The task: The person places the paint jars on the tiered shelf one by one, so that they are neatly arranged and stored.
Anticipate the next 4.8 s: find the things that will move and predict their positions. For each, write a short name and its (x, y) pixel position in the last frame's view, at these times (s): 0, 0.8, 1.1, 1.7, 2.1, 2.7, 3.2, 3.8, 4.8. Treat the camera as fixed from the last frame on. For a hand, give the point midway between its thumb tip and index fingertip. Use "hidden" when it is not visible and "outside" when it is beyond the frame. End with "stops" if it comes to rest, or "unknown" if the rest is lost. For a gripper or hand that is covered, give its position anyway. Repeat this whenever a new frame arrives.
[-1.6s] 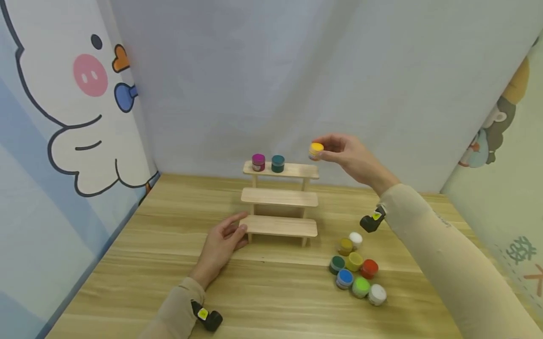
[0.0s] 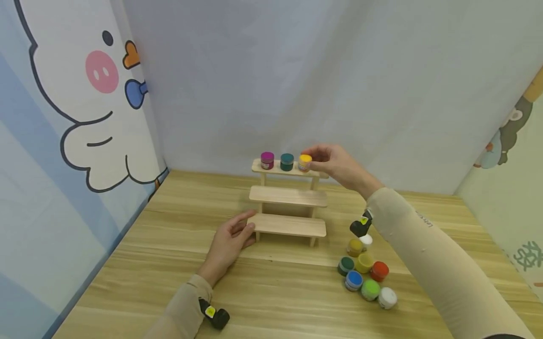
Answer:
right hand: (298, 162) (298, 161) (298, 158) (316, 150) (336, 146) (375, 155) (392, 174) (388, 212) (373, 255)

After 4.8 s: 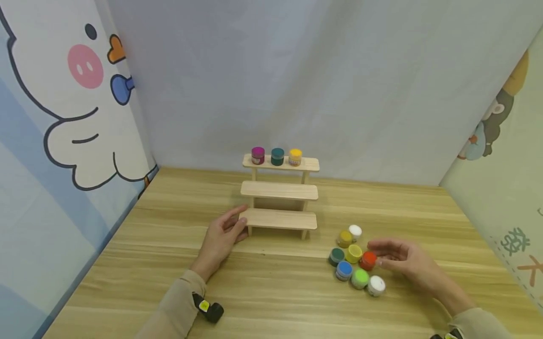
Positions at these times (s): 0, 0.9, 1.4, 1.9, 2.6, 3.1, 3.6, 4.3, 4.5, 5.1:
red paint jar: (367, 261) (369, 261) (371, 258) (374, 256) (398, 209) (393, 181) (379, 171) (336, 150) (332, 150) (318, 151)
right hand: (363, 247) (360, 254) (362, 251) (366, 249) (387, 207) (382, 180) (368, 171) (329, 152) (325, 151) (311, 152)

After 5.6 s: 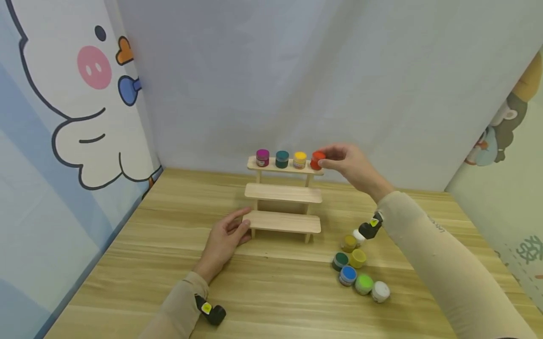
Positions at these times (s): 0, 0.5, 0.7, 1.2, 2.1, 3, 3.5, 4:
right hand: (311, 160) (311, 162) (311, 162) (310, 162) (338, 147) (371, 172) (377, 204) (374, 235)

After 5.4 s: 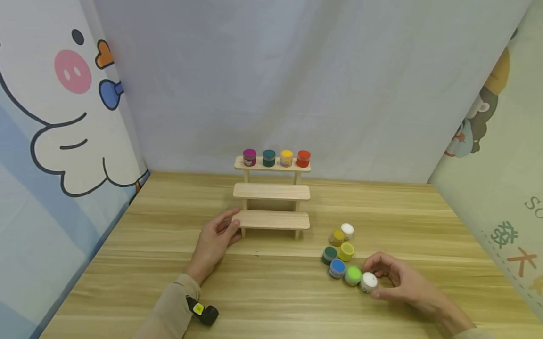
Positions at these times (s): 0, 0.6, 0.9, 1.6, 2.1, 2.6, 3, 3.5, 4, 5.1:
white paint jar: (368, 282) (368, 282) (369, 281) (369, 279) (369, 277) (371, 275) (376, 264) (384, 223) (372, 190) (313, 158)
right hand: (358, 273) (358, 275) (358, 274) (358, 271) (359, 270) (362, 268) (367, 257) (374, 220) (363, 189) (306, 159)

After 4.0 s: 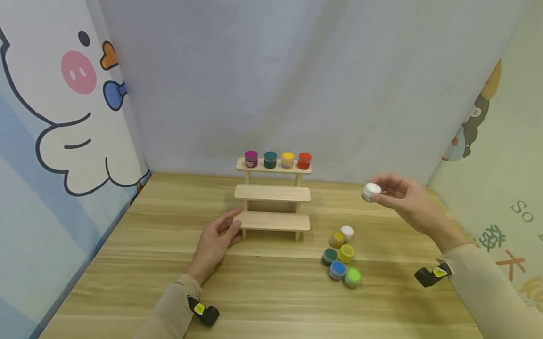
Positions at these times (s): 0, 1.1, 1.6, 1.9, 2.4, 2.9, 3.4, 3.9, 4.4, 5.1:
white paint jar: (371, 192) (314, 161) (281, 160) (266, 163) (252, 173) (248, 184) stops
right hand: (362, 192) (307, 162) (275, 160) (261, 162) (248, 172) (245, 182) (245, 183) (247, 184) (247, 184) (251, 180)

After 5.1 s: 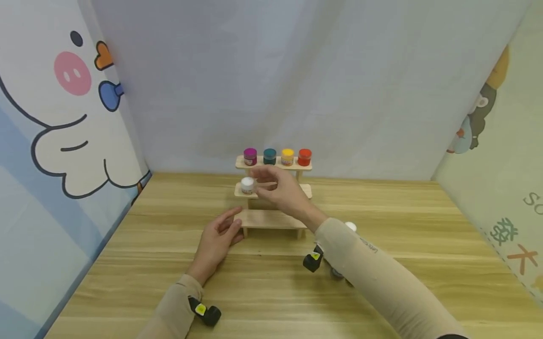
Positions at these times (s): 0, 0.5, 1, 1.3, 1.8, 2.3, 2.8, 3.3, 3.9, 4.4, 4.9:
right hand: (251, 179) (263, 170) (296, 153) (320, 152) (344, 167) (357, 193) (357, 220) (356, 239) (353, 253) (351, 261) (350, 265)

